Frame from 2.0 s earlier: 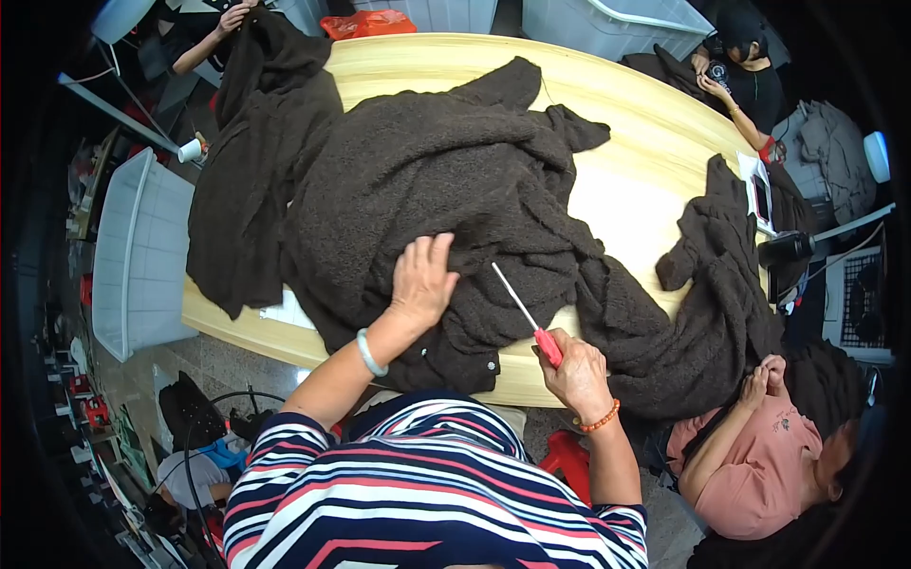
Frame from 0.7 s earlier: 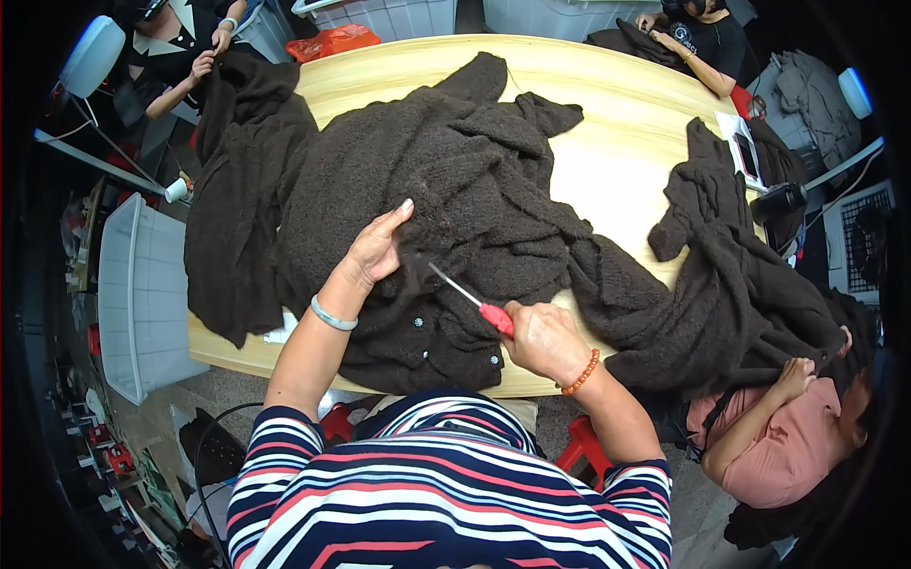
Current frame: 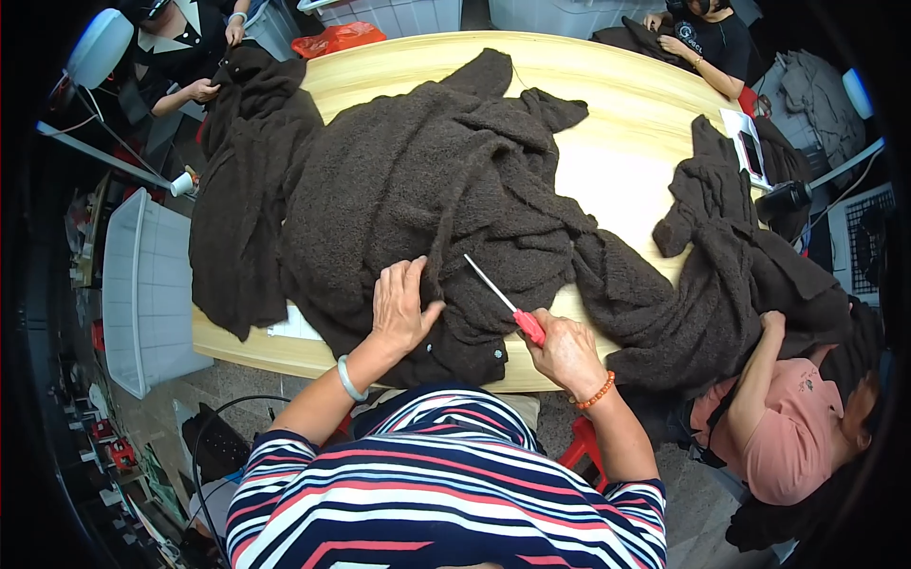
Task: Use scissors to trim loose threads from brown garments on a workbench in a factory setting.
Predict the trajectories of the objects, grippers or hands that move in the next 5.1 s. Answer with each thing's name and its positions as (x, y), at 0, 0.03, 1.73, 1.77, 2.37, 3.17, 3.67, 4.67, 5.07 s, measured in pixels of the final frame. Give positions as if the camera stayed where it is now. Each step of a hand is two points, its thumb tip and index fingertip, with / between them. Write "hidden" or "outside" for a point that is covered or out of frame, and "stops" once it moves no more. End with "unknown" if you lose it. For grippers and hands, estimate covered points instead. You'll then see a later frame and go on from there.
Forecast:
red-handled tool with long metal tip: (527, 324) (527, 325) (554, 318) (554, 317) (518, 297) (532, 327) (487, 361) (373, 260) (689, 175)
dark brown knit cardigan: (420, 213) (418, 214) (428, 204) (428, 204) (426, 207) (415, 211) (400, 215) (434, 132) (752, 297)
left hand: (441, 295)/(423, 260) (434, 290)/(419, 262) (445, 211)/(447, 194) (445, 212)/(447, 198) (438, 211)/(444, 213) (425, 271)/(418, 257) (405, 260)/(417, 258) (501, 229)/(505, 206) (703, 423)/(736, 427)
right hand: (528, 335)/(535, 324) (528, 336)/(535, 325) (552, 326)/(561, 320) (553, 325)/(561, 319) (526, 311)/(536, 308) (536, 339)/(542, 329) (501, 372)/(509, 362) (440, 300)/(439, 279) (725, 325)/(733, 315)

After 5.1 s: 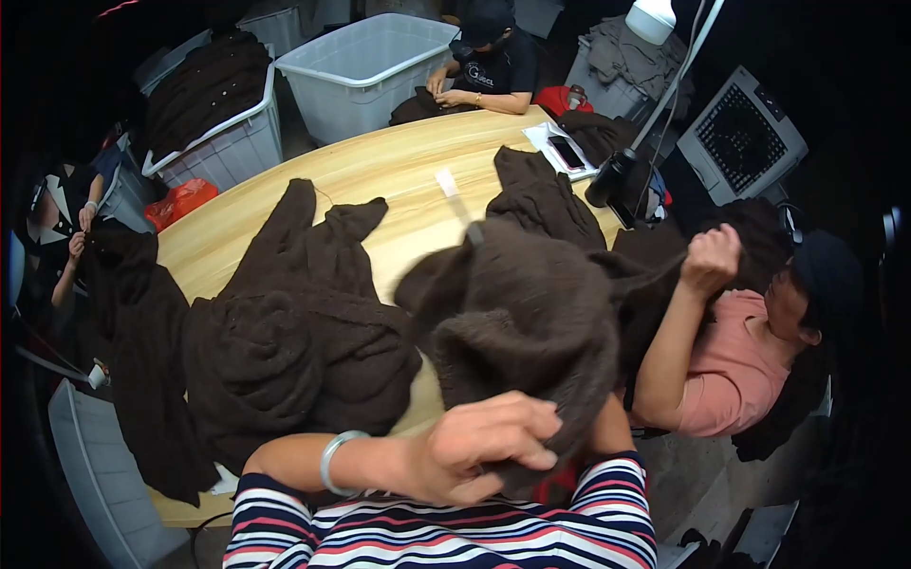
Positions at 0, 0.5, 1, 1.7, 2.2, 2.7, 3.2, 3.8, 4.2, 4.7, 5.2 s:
red-handled tool with long metal tip: (473, 232) (472, 327) (355, 331) (257, 363) (255, 371) (255, 360) (258, 357) (257, 359) (257, 361) (257, 369) (262, 378)
dark brown knit cardigan: (524, 334) (442, 337) stops
left hand: (507, 465)/(543, 458) (492, 353)/(494, 331) (319, 498)/(321, 477) (324, 542)/(335, 538) (317, 559)/(316, 542) outside outside outside outside outside/(309, 567) outside/(303, 560)
right hand: (566, 341)/(574, 326) (466, 343)/(465, 347) (348, 348)/(346, 331) (267, 372)/(251, 352) (258, 378)/(244, 358) (260, 373)/(246, 350) (264, 370)/(248, 345) (262, 370)/(247, 346) (262, 373)/(248, 349) (265, 378)/(250, 358) (271, 387)/(256, 363)

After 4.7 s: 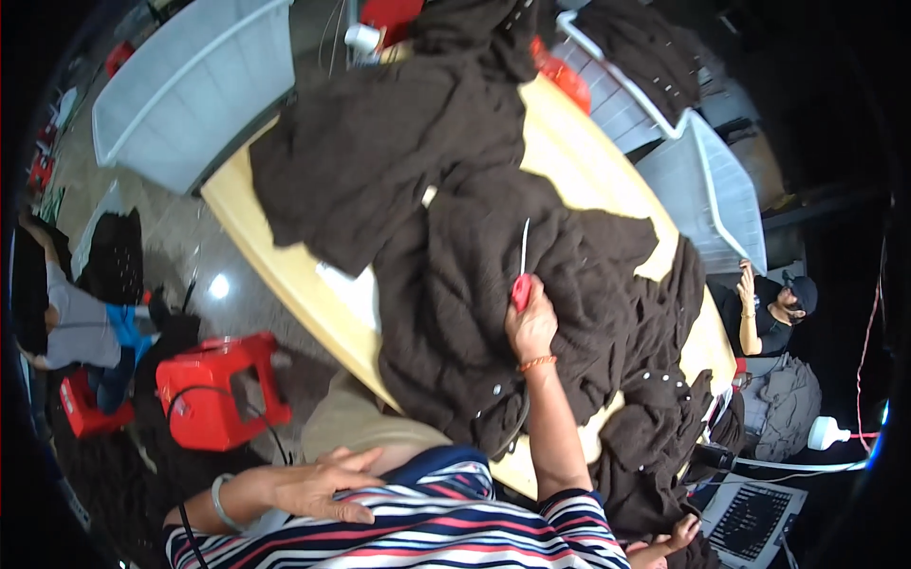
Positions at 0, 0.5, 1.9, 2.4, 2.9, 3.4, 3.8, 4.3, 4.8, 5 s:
red-handled tool with long metal tip: (521, 289) (510, 295) (508, 285) (503, 285) (503, 287) (492, 281) (486, 284) (489, 284) (504, 276) (498, 281)
left hand: (365, 522)/(387, 486) (365, 498)/(392, 476) outside/(454, 533) (455, 564)/(460, 527) (435, 422)/(434, 412) (366, 411)/(360, 406) (294, 428)/(291, 431) (333, 417)/(344, 397) unknown
right hand: (515, 300)/(530, 277) (504, 307)/(525, 283) (509, 287)/(526, 271) (502, 299)/(521, 276) (499, 300)/(519, 277) (485, 299)/(513, 272) (479, 303)/(508, 275) (483, 300)/(508, 272) (493, 291)/(518, 263) (492, 306)/(521, 277)

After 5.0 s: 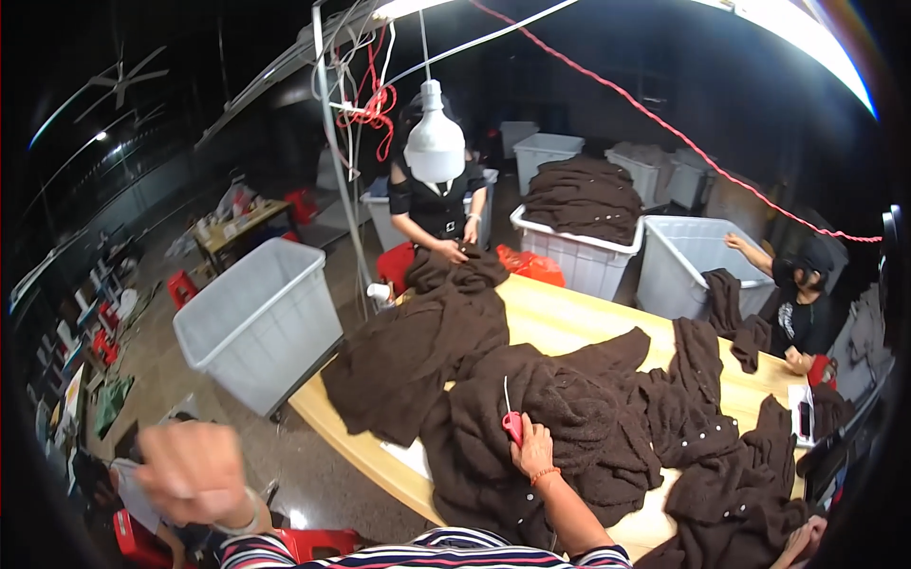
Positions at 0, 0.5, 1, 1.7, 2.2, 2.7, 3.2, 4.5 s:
red-handled tool with long metal tip: (512, 425) (536, 431) (587, 487) (590, 546) (572, 504) (570, 512) (586, 541) (637, 559)
dark brown knit cardigan: (688, 401) (688, 401) (688, 401) (688, 401) (688, 401) (688, 401) (688, 401) (708, 400)
right hand: (516, 445)/(529, 417) (537, 459)/(549, 432) (573, 507)/(582, 497) (579, 556)/(588, 548) (568, 526)/(576, 513) (563, 531)/(573, 516) (576, 547)/(586, 538) (629, 558)/(624, 557)

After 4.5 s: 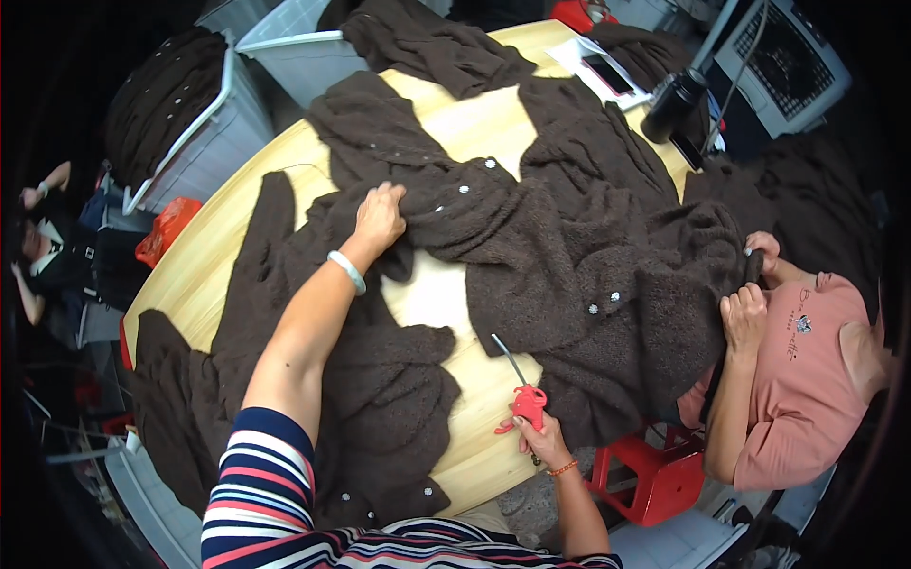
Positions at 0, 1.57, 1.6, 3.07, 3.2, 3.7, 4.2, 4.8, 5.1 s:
red-handled tool with long metal tip: (528, 405) (411, 502) (409, 504) (429, 526) (431, 523) (422, 534) (405, 548) stops
dark brown knit cardigan: (406, 178) (276, 378) (277, 377) (271, 401) (271, 409) (265, 415) (272, 411) (282, 397) (274, 406)
left hand: (391, 214)/(400, 195) (322, 429)/(337, 423) (325, 430)/(340, 423) (317, 460)/(312, 456) (346, 487)/(329, 474) (330, 496)/(335, 477) (305, 485)/(312, 481) (324, 488)/(325, 480) (323, 496)/(322, 488)
right hand: (517, 417)/(512, 414) (421, 515)/(416, 503) (419, 517)/(415, 506) (422, 534)/(419, 521) (437, 534)/(429, 522) (428, 541)/(414, 528) (420, 560)/(410, 547) (413, 557)/(401, 543) (415, 559)/(409, 548)

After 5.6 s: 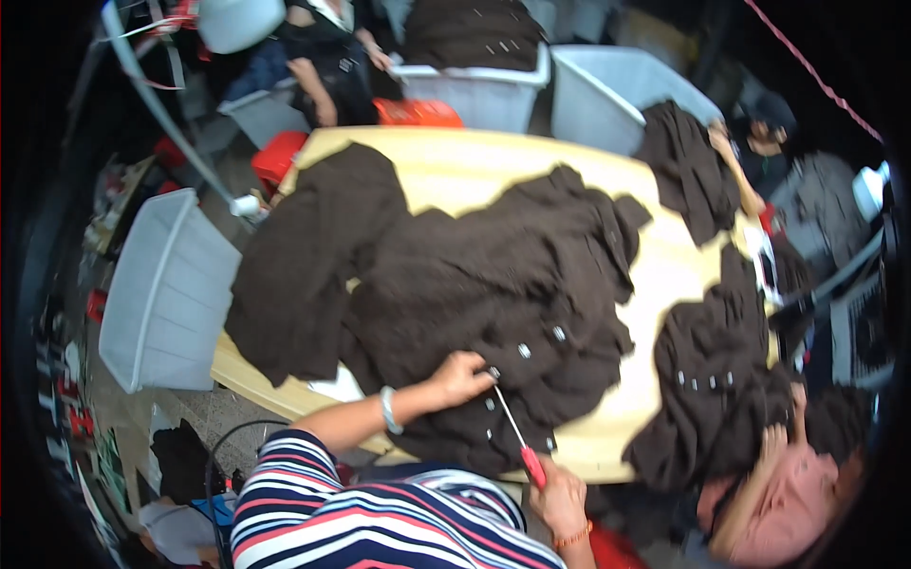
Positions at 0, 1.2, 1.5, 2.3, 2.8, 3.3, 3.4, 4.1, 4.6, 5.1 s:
red-handled tool with long metal tip: (532, 464) (557, 455) (549, 456) (577, 452) (580, 440) stops
left hand: (491, 381)/(485, 373) (514, 354)/(518, 352) (528, 363)/(528, 352) (561, 345)/(561, 342) stops
right hand: (532, 480)/(533, 460) (549, 466)/(553, 455) (544, 467)/(551, 454) (575, 458)/(575, 450) (579, 446)/(578, 440) (577, 442)/(574, 432) (576, 445)/(571, 431) stops

